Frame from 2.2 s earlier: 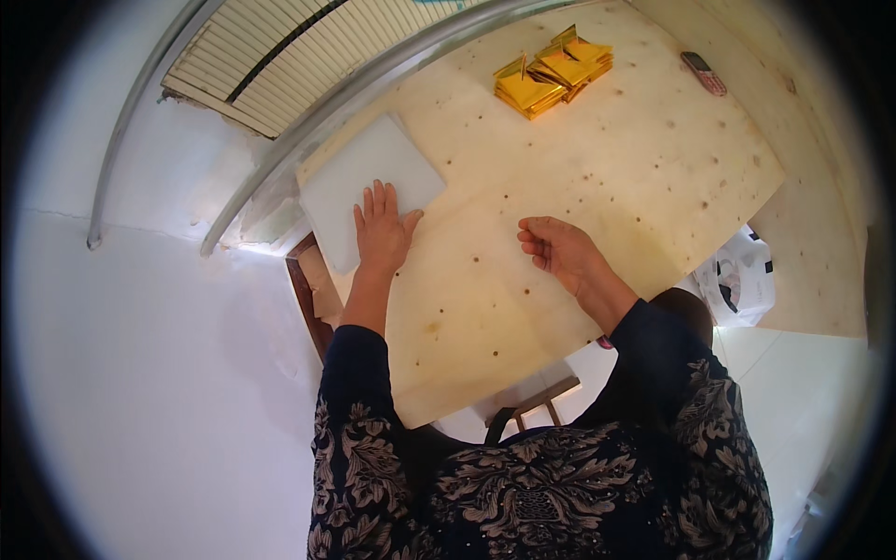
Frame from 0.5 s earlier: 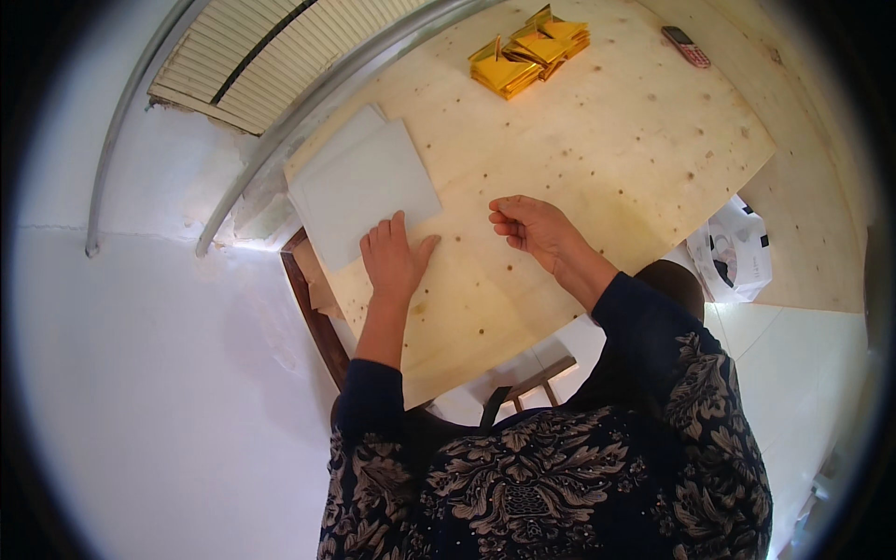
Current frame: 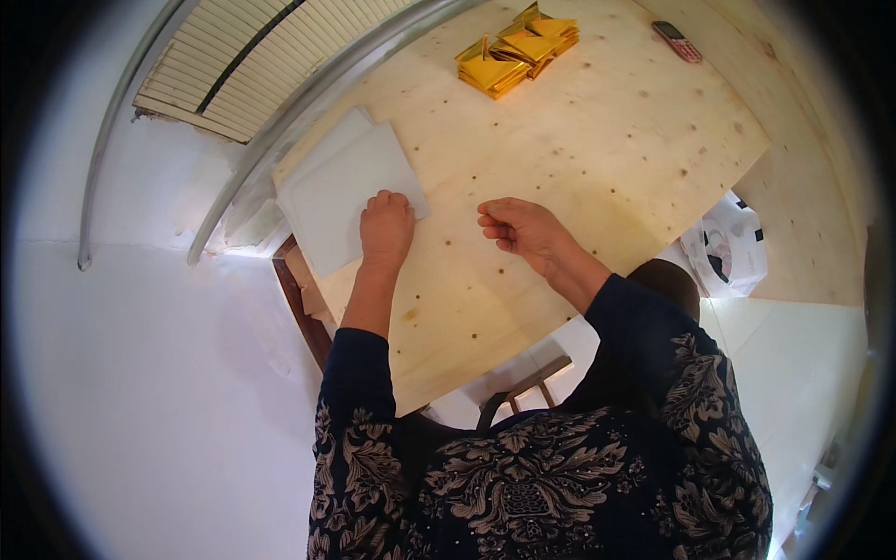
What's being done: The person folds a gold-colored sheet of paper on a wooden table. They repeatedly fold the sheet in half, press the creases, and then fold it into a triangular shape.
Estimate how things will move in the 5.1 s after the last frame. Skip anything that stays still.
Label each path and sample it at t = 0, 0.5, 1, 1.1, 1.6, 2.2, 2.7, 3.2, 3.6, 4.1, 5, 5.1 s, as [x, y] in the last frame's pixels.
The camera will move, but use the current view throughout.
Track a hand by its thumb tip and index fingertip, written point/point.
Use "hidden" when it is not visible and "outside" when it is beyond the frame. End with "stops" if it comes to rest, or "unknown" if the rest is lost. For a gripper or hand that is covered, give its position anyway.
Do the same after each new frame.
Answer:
gold foil sheet with white back: [354, 193] [353, 193] [352, 194] [352, 195] [347, 190] [452, 279] [478, 338] [481, 379] [469, 375] [461, 385] [392, 389] [384, 369]
left hand: [412, 212]/[401, 204] [411, 203]/[399, 198] [426, 222]/[404, 206] [423, 220]/[400, 208] [387, 210]/[383, 213] [480, 332]/[469, 317] [439, 393]/[442, 373] [447, 438]/[451, 427] [403, 427]/[405, 417] [420, 424]/[420, 414] [375, 387]/[332, 308] [370, 347]/[365, 290]
right hand: [490, 206]/[483, 211] [489, 207]/[482, 212] [487, 210]/[479, 215] [487, 210]/[479, 216] [486, 212]/[477, 217] [502, 287]/[498, 273] [530, 334]/[521, 325] [529, 325]/[530, 329] [537, 352]/[542, 304] [520, 393]/[515, 379] [437, 374]/[438, 363] [429, 352]/[431, 341]

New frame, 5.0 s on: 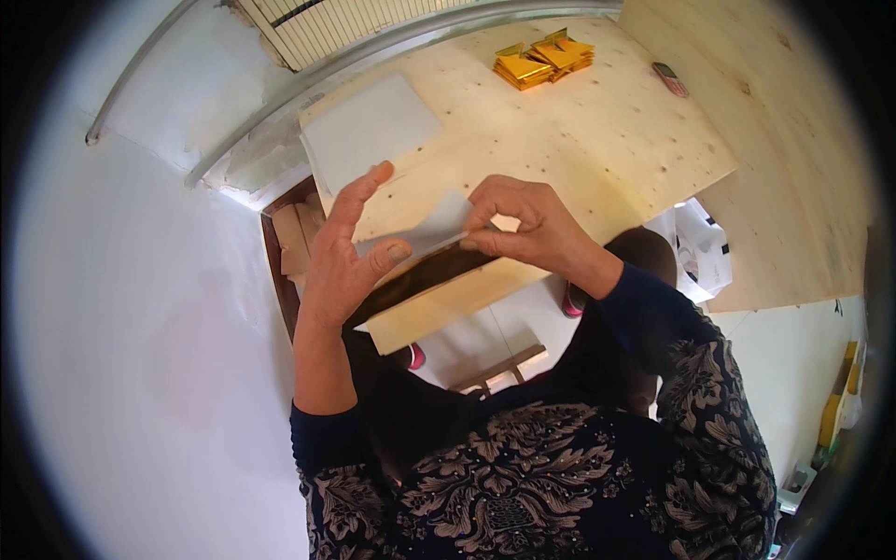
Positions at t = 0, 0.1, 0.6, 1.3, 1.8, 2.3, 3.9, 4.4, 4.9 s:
gold foil sheet with white back: [424, 259] [413, 248] [427, 224] [448, 213] [451, 215] [454, 218] [441, 219] [419, 206] [426, 205]
left hand: [416, 241]/[385, 172] [412, 214]/[408, 179] [433, 187]/[433, 182] [448, 182]/[443, 180] [451, 187]/[448, 183] [448, 184]/[447, 179] [439, 182]/[434, 181] [397, 163]/[394, 159] [402, 164]/[397, 157]
right hand: [472, 249]/[475, 238] [464, 234]/[467, 224] [456, 195]/[465, 194] [469, 179]/[464, 176] [469, 178]/[467, 175] [467, 185]/[467, 182] [464, 195]/[470, 193] [461, 196]/[469, 192] [462, 182]/[467, 180]

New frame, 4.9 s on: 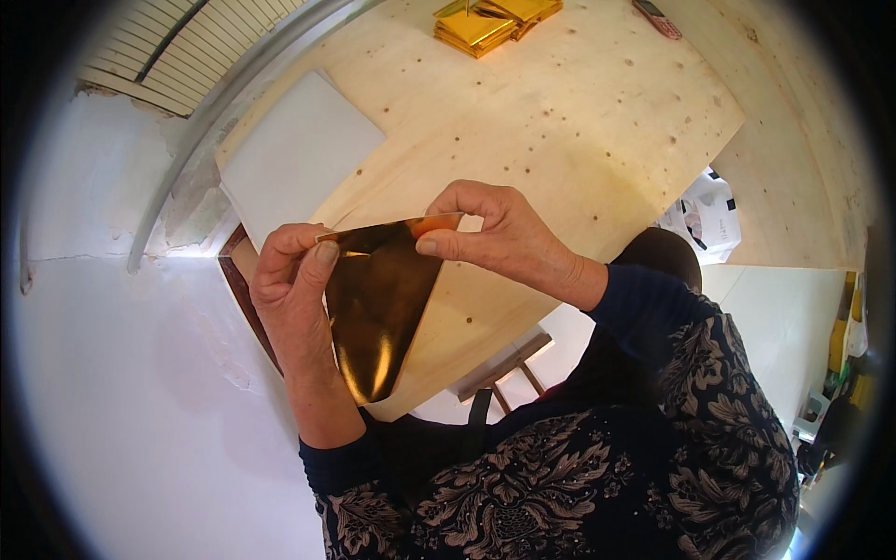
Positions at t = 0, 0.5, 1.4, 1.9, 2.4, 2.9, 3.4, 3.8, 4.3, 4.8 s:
gold foil sheet with white back: [381, 297] [376, 291] [421, 305] [422, 307] [432, 198] [412, 142] [383, 190] [397, 191] stops
left hand: [330, 245]/[320, 236] [316, 242]/[310, 232] [412, 247]/[408, 244] [412, 247]/[409, 243] [402, 271]/[363, 215] [321, 253]/[248, 212] [306, 264]/[298, 254] [302, 256]/[289, 250] [284, 255]/[261, 250] [274, 257]/[266, 249]
right hand: [421, 247]/[428, 234] [429, 218]/[420, 215] [432, 250]/[415, 228] [432, 245]/[424, 236] [498, 121]/[487, 123] [572, 64]/[556, 66] [560, 75]/[547, 90] [549, 74]/[534, 83] stops

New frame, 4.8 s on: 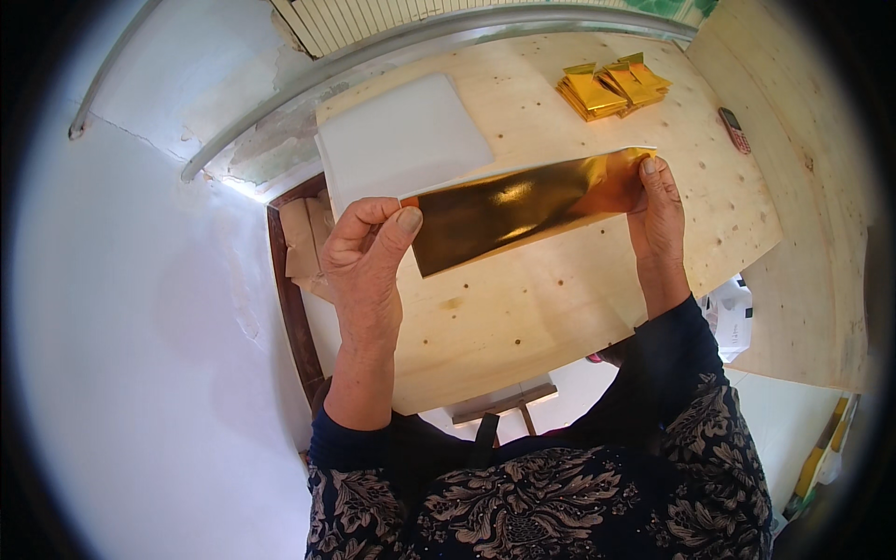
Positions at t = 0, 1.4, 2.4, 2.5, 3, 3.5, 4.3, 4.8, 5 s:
gold foil sheet with white back: [524, 207] [466, 332] [463, 315] [463, 315] [454, 311] [460, 317] [478, 310] [474, 318] [473, 304]
left hand: [411, 215]/[401, 205] [374, 334]/[377, 338] [385, 321]/[380, 325] [384, 321]/[380, 325] [539, 355]/[509, 312] [442, 370]/[397, 341] [443, 332]/[415, 297] unknown
right hand: [650, 160]/[639, 160] [543, 279]/[542, 286] [525, 266]/[544, 263] [525, 267]/[544, 264] [525, 267]/[543, 265] [523, 270]/[538, 271] [413, 368]/[419, 317] [519, 361]/[537, 305] [452, 392]/[462, 331]

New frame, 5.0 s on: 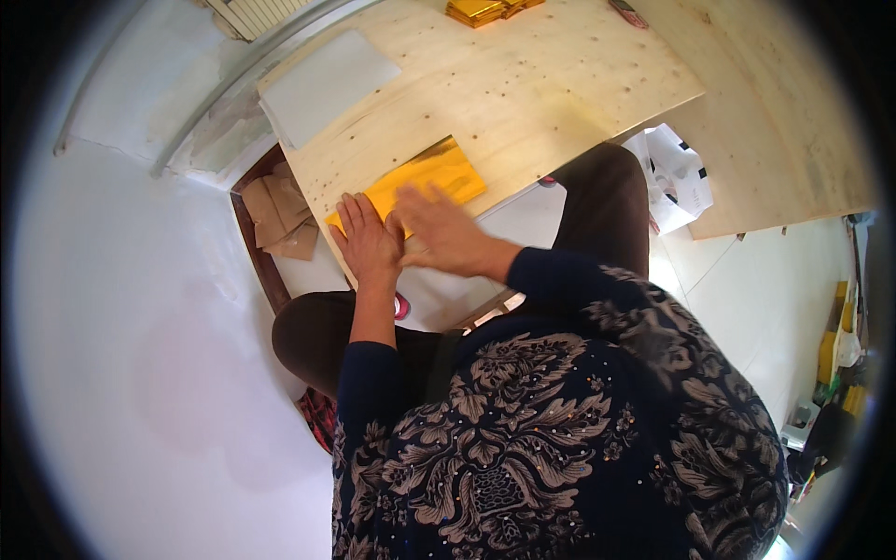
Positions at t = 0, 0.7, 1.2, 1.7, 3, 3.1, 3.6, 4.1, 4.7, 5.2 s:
gold foil sheet with white back: [409, 183] [402, 201] [412, 211] [423, 223] [540, 288] [540, 289] [534, 298] [530, 281] [542, 296] [508, 294]
left hand: [391, 214]/[358, 196] [451, 254]/[427, 216] [403, 272]/[390, 244] [401, 276]/[396, 260] [534, 258]/[523, 252] [533, 260]/[523, 256] [533, 264]/[527, 261] [558, 509]/[572, 500] [537, 272]/[525, 264] [485, 242]/[475, 232]
right hand: [407, 262]/[402, 204] [456, 246]/[436, 204] [479, 253]/[465, 221] [476, 205]/[475, 214] [569, 290]/[564, 270] [568, 291]/[564, 269] [556, 283]/[558, 266] [571, 262]/[576, 260] [557, 281]/[563, 276] [553, 281]/[559, 276]

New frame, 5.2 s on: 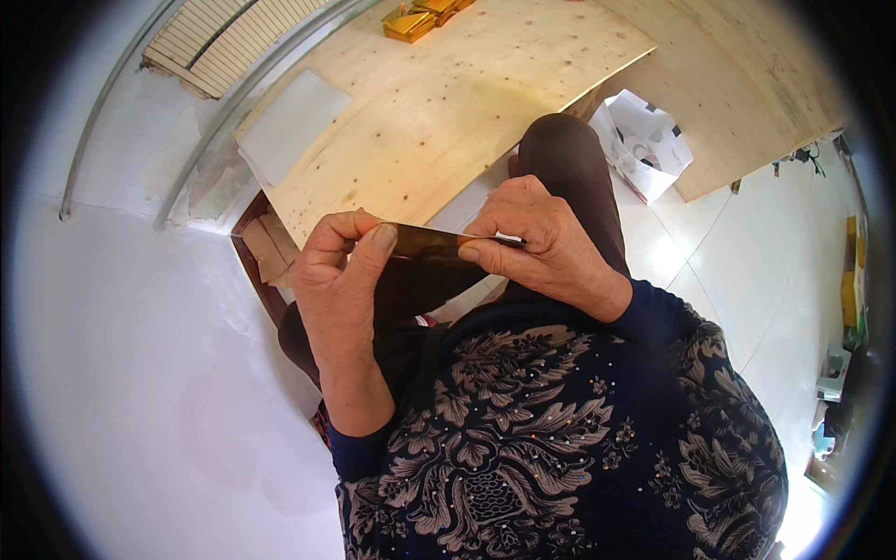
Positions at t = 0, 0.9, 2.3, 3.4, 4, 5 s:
gold foil sheet with white back: [420, 273] [414, 275] [479, 229] [425, 223] [386, 231] [383, 221]
left hand: [385, 229]/[378, 223] [336, 233]/[331, 224] [414, 267]/[400, 262] [309, 266]/[305, 264] [291, 261]/[298, 261] [329, 244]/[323, 243]
right hand: [466, 254]/[474, 249] [476, 240]/[474, 232] [552, 142]/[542, 144] [580, 106]/[568, 111] [474, 127]/[471, 137] [414, 163]/[418, 161]

